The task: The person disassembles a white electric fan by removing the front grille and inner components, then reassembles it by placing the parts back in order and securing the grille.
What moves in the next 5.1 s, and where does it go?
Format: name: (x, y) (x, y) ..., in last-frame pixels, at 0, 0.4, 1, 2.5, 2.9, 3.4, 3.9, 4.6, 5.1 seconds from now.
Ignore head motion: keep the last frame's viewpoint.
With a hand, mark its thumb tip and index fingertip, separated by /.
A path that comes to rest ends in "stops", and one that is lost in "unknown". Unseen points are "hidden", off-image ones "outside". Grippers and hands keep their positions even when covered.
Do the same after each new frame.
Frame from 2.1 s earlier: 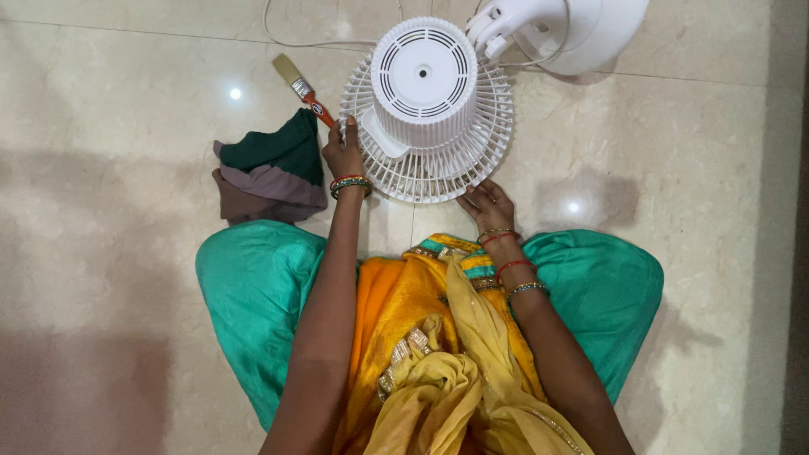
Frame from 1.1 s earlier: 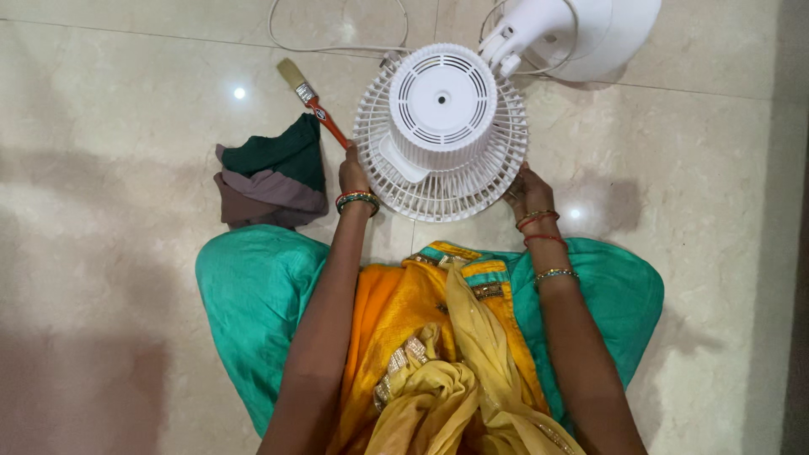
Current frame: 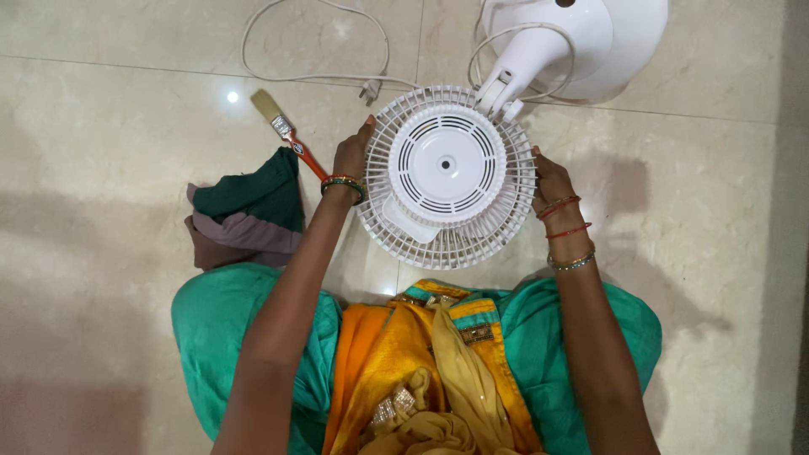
white electric table fan: (460, 154) (459, 150) (460, 152) (458, 187) (470, 186) (493, 180) (505, 135) (524, 184) (521, 167)
left hand: (370, 117)/(380, 142) (368, 108)/(375, 120) (370, 113)/(376, 136) (363, 149)/(328, 119) (385, 147)/(361, 105) (411, 136)/(403, 113) (416, 25)/(398, 20) (510, 277)/(538, 226) (541, 279)/(554, 231)
right hand: (537, 148)/(523, 150) (541, 156)/(525, 158) (537, 164)/(526, 150) (553, 214)/(531, 185) (568, 221)/(547, 191) (562, 235)/(555, 210) (614, 210)/(589, 187) (586, 312)/(642, 204) (564, 287)/(628, 220)

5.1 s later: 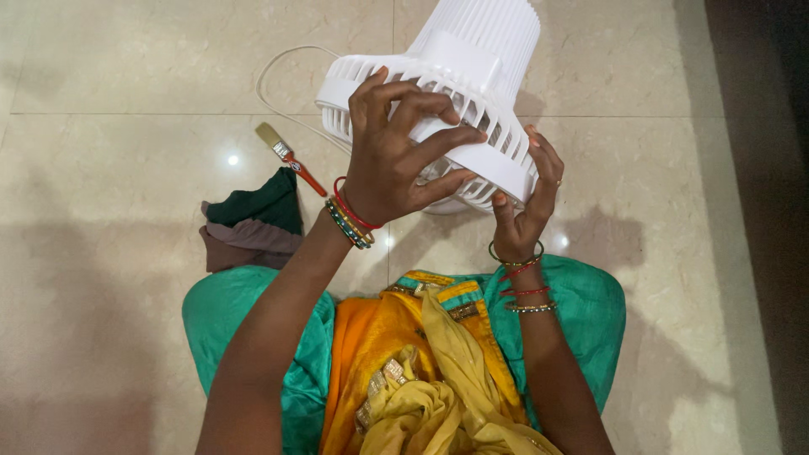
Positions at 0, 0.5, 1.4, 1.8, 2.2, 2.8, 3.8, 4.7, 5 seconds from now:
white electric table fan: (447, 104) (473, 104) (480, 92) (480, 95) (480, 95) (470, 94) (481, 95) stops
left hand: (474, 178)/(473, 136) (426, 137)/(413, 66) (487, 161)/(475, 73) (432, 167)/(412, 67) (436, 172)/(403, 61) (427, 173)/(394, 81) (405, 135)/(389, 107) (382, 140)/(370, 112) (381, 136)/(386, 118)
right hand: (497, 194)/(532, 142) (558, 172)/(573, 122) (558, 137)/(571, 83) (507, 170)/(573, 85) (501, 174)/(567, 66) (490, 173)/(530, 63) (424, 128)/(424, 96) (482, 123)/(541, 64) (477, 117)/(539, 64)

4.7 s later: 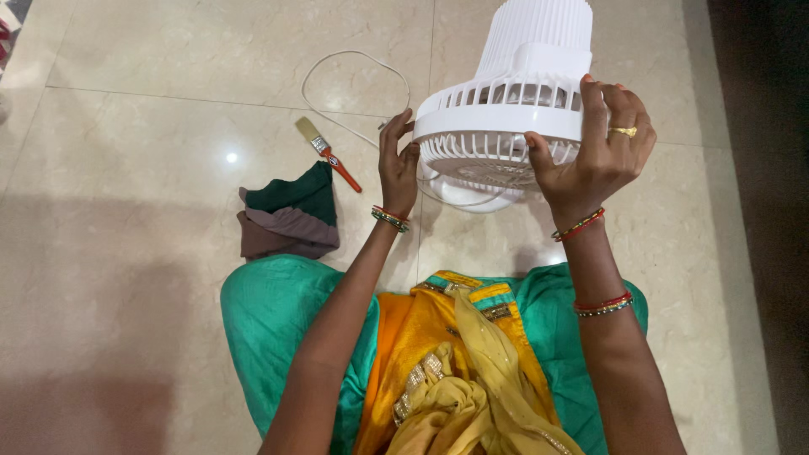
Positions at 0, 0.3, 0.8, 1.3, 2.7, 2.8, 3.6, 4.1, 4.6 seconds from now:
white electric table fan: (518, 111) (516, 111) (543, 112) (555, 110) (573, 109) (571, 106) (575, 108) (585, 120) (596, 115)
dark green and mauve cloth: (289, 216) (289, 216) (289, 216) (289, 216) (289, 216) (289, 216) (289, 216) (288, 243) (346, 231)
left hand: (417, 144)/(407, 117) (415, 141)/(419, 125) (458, 182)/(453, 166) (457, 187)/(450, 168) (496, 204)/(479, 190) (507, 203)/(488, 188) (460, 180)/(456, 173) (313, 214)/(305, 208) (372, 219)/(365, 197)
right hand: (529, 131)/(587, 83) (525, 126)/(585, 82) (635, 135)/(640, 82) (730, 120)/(712, 87) (597, 139)/(605, 122) (587, 130)/(593, 113) (593, 180)/(664, 152) (587, 170)/(682, 163) (466, 251)/(488, 246)

